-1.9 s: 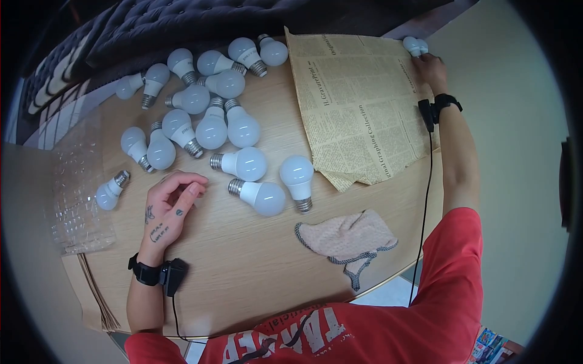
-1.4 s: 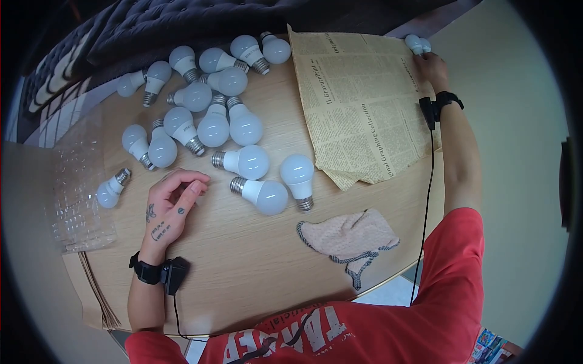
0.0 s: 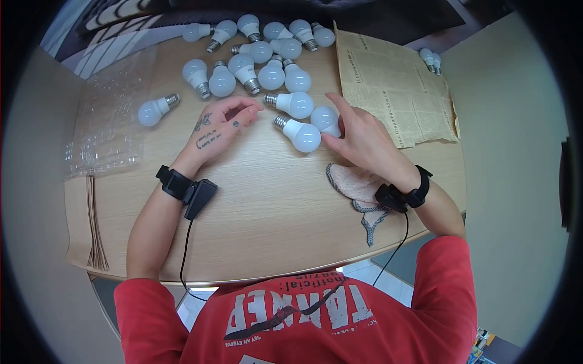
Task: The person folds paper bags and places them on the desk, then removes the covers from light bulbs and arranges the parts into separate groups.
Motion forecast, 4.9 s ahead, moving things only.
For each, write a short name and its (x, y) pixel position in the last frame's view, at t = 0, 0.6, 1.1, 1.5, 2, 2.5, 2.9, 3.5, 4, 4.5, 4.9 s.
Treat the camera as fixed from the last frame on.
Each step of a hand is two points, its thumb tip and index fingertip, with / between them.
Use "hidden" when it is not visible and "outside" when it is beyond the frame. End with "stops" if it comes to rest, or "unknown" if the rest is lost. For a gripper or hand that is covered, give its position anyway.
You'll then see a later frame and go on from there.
white light bulb: (326, 121) (393, 56) (421, 54) stops
white light bulb: (302, 33) (302, 33) (302, 33) (302, 33) (302, 33) (302, 33) (303, 23) (409, 45) stops
white light bulb: (322, 35) (322, 35) (322, 35) (322, 35) (322, 35) (312, 25) (313, 27) (315, 32) (315, 32) (315, 32) (309, 32)
right hand: (328, 137)/(333, 98) (390, 65)/(400, 51) (417, 61)/(428, 56) (416, 51)/(428, 46) (332, 33)/(333, 19) (303, 44)/(309, 20) (314, 38)/(320, 22) (409, 55)/(416, 52) (408, 59)/(418, 58) (380, 31)/(385, 23) (323, 33)/(308, 23)

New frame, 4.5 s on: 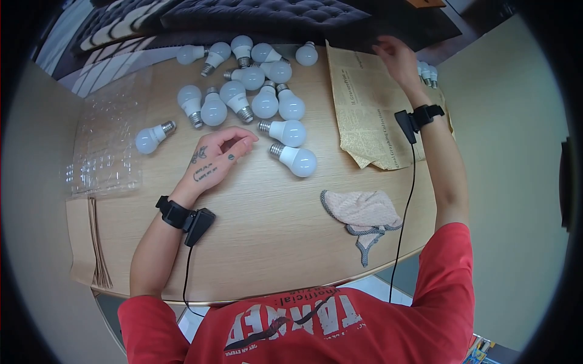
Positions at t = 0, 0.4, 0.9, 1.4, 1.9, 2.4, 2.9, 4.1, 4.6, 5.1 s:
white light bulb: (307, 55) (303, 54) (300, 53) (376, 37) (394, 59) (393, 60) (386, 65) stops
white light bulb: (290, 104) (290, 104) (290, 104) (290, 104) (290, 104) (290, 104) (290, 104) (383, 53) (381, 58) (373, 63)
right hand: (375, 49)/(380, 40) (317, 53)/(301, 43) (312, 56)/(302, 43) (372, 49)/(381, 43) (389, 66)/(403, 61) (389, 64)/(407, 61) (316, 71)/(301, 62) (380, 62)/(391, 67) (377, 66)/(391, 71) (367, 47)/(379, 50)

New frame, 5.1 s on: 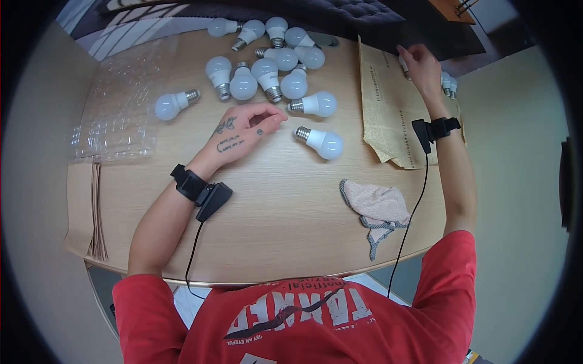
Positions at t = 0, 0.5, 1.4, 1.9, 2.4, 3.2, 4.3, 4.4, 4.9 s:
white light bulb: (322, 143) (318, 142) (323, 128) (329, 120) (396, 57) (395, 57) (401, 61) stops
white light bulb: (317, 104) (317, 104) (317, 104) (317, 104) (317, 104) (317, 104) (318, 105) (322, 102) (372, 74)
right hand: (399, 49)/(409, 54) (303, 144)/(319, 131) (337, 142)/(339, 121) (339, 132)/(346, 121) (390, 67)/(401, 71) (392, 65)/(406, 70) (332, 120)/(338, 105) (328, 118)/(343, 105) (372, 88)/(381, 85)

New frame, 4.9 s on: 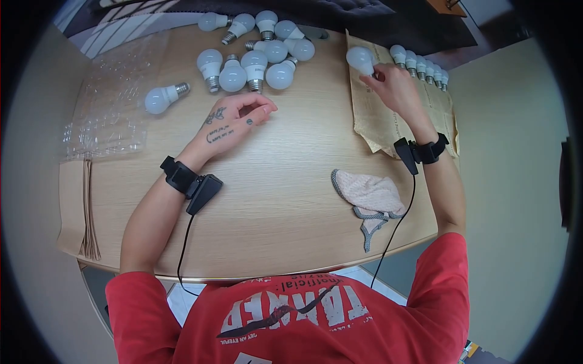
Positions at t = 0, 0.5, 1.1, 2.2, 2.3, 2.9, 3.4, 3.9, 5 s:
white light bulb: (361, 62) (369, 51) (376, 45) stops
white light bulb: (281, 74) (281, 74) (281, 74) (286, 78) (287, 81) (358, 40) stops
right hand: (362, 79)/(371, 76) (368, 63)/(380, 64) (370, 54)/(385, 59) (306, 80)/(289, 65) (301, 80)/(287, 65) (356, 54)/(365, 53) (357, 49)/(376, 53) (361, 48)/(377, 57) (274, 57)/(277, 43)

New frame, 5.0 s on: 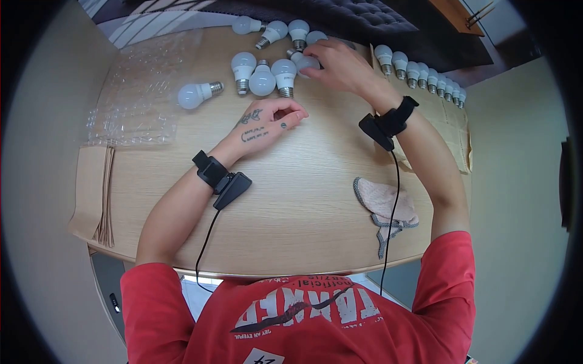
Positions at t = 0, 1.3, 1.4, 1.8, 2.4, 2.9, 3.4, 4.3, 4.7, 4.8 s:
white light bulb: hidden (454, 85) (464, 100) (466, 116) stops
white light bulb: (305, 64) (305, 64) (305, 64) (305, 64) (305, 64) (305, 64) (310, 74) (309, 82) (390, 43) (431, 44)
right hand: (307, 66)/(310, 52) (448, 93)/(455, 95) (458, 105)/(464, 108) (462, 121)/(466, 122) (465, 121)/(471, 122) (395, 64)/(387, 48) (327, 66)/(306, 60) (328, 85)/(315, 67) (397, 59)/(400, 45) (431, 63)/(437, 53)

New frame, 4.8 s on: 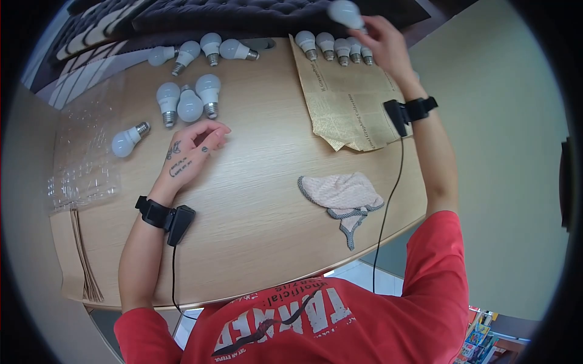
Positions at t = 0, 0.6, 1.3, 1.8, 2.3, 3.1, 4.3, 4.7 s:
white light bulb: (347, 15) (406, 77) stops
white light bulb: (236, 50) (236, 50) (236, 50) (233, 50) (260, 48) (399, 76) (386, 75) (386, 75)
right hand: (352, 34)/(358, 22) (406, 84)/(413, 84) (334, 38)/(337, 26) (249, 59)/(254, 46) (278, 59)/(285, 50) (400, 86)/(406, 87) (232, 39)/(244, 34) (205, 58)/(227, 50)

